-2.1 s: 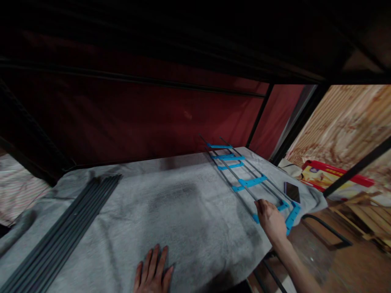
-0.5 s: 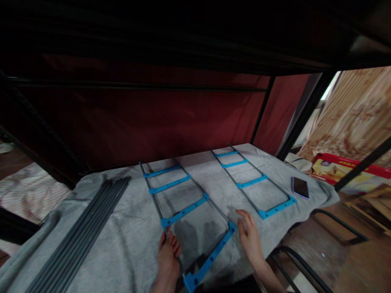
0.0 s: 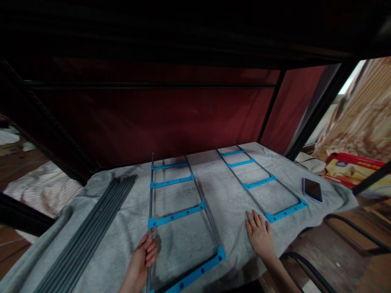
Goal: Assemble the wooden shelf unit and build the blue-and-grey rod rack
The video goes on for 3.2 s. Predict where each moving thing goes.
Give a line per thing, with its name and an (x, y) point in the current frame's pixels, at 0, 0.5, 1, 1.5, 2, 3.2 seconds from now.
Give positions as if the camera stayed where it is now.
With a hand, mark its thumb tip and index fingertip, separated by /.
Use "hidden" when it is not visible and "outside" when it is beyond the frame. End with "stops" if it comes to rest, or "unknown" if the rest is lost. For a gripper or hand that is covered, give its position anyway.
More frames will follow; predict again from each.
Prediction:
ladder-like rack side frame with blue brackets: (176, 204) (171, 208) (170, 209) (163, 212) (160, 211) (159, 211)
ladder-like rack side frame with blue brackets: (255, 178) (255, 178) (255, 178) (255, 178) (254, 178) (217, 190)
left hand: (156, 235)/(156, 232) (148, 237)/(149, 235) (148, 238)/(145, 234) (136, 244)/(133, 239) (133, 247)/(129, 243) (131, 247)/(129, 241)
right hand: (248, 225)/(247, 215) (244, 224)/(244, 212) (235, 226)/(234, 215) (240, 214)/(240, 205) (257, 204)/(257, 205) (212, 224)/(214, 219)

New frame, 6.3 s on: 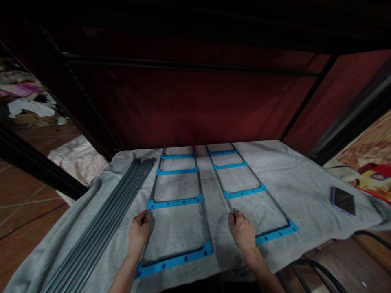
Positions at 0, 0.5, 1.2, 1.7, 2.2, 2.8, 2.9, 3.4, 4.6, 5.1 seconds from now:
single grey metal rod: hidden hidden hidden hidden hidden (128, 219) (149, 207) (192, 207) (264, 129) (234, 112)
left hand: (148, 217)/(149, 213) (148, 219)/(147, 211) (145, 220)/(146, 214) (109, 239)/(105, 233) (108, 242)/(110, 241) (121, 237)/(121, 236) (136, 232)/(136, 231) (172, 235)/(175, 231) (148, 216)/(146, 213) (148, 214)/(146, 211)
right hand: (233, 216)/(235, 216) (236, 215)/(238, 215) (238, 215)/(240, 216) (209, 237)/(208, 224) (208, 238)/(205, 227) (208, 238)/(205, 226) (208, 237)/(205, 226) (213, 226)/(210, 219) (234, 137)/(233, 150) (209, 133)/(211, 144)

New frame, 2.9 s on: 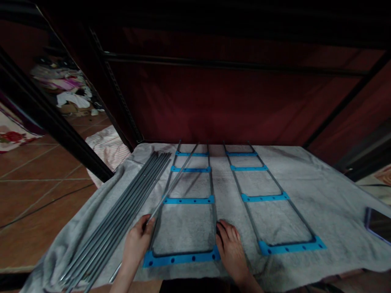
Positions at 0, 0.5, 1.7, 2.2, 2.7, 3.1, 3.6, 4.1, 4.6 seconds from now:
single grey metal rod: (165, 198) (205, 204) (294, 133) (261, 113) (237, 102) (225, 98) (222, 102) (220, 103) (219, 103)
left hand: (153, 219)/(153, 218) (186, 227)/(188, 224) (164, 206)/(162, 203) stops
right hand: (219, 237)/(216, 225) (226, 227)/(222, 220) (257, 139)/(254, 153) (229, 132)/(231, 145) (214, 128)/(219, 142) (207, 130)/(212, 141) (206, 130)/(211, 141) unknown

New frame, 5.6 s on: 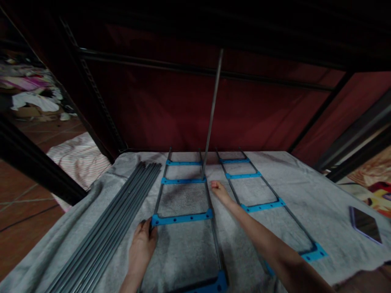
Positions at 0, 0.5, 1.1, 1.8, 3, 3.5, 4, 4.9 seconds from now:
ladder-like rack side frame with blue brackets: (183, 207) (179, 206) (165, 222) (159, 213) (159, 213) (168, 197) stops
ladder-like rack side frame with blue brackets: (257, 198) (257, 198) (257, 198) (257, 198) (257, 198) (255, 196) (252, 196) (291, 194)
single grey metal rod: (211, 118) (239, 138) (230, 200) (229, 199) (227, 198) (228, 197) (228, 197) (222, 188)
left hand: (154, 227)/(153, 220) (152, 224)/(147, 215) (144, 245)/(139, 216) (160, 252)/(162, 237) (154, 261)/(151, 248) unknown
right hand: (212, 188)/(211, 184) (205, 195)/(201, 189) (206, 204)/(197, 199) (185, 200)/(181, 198) (212, 213)/(205, 203) (297, 227)/(294, 216) (295, 219)/(291, 213) (358, 215)/(349, 209)

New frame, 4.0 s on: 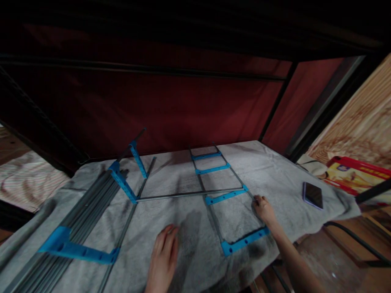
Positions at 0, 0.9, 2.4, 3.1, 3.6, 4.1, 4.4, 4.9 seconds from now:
ladder-like rack side frame with blue brackets: (223, 188) (251, 181) hidden (261, 182) stops
single grey metal rod: (191, 194) (188, 186) (185, 187) stops
left hand: (175, 244)/(179, 231) (183, 190)/(189, 184) stops
right hand: (256, 203)/(254, 198) (295, 191)/(291, 187) unknown

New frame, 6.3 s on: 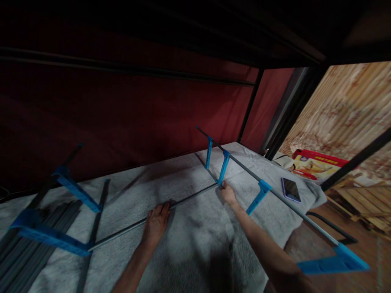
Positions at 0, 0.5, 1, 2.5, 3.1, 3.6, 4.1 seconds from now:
left hand: (167, 212)/(170, 204) (213, 223)/(224, 215) (239, 208)/(243, 210) (233, 203)/(233, 205) (233, 204)/(235, 208) (234, 205)/(234, 208) (236, 206)/(232, 208)
right hand: (223, 189)/(219, 182) (257, 237)/(254, 227) (249, 224)/(246, 219) (249, 219)/(244, 218) (250, 219)/(247, 222) (249, 218)/(245, 221) (243, 216)/(240, 218)

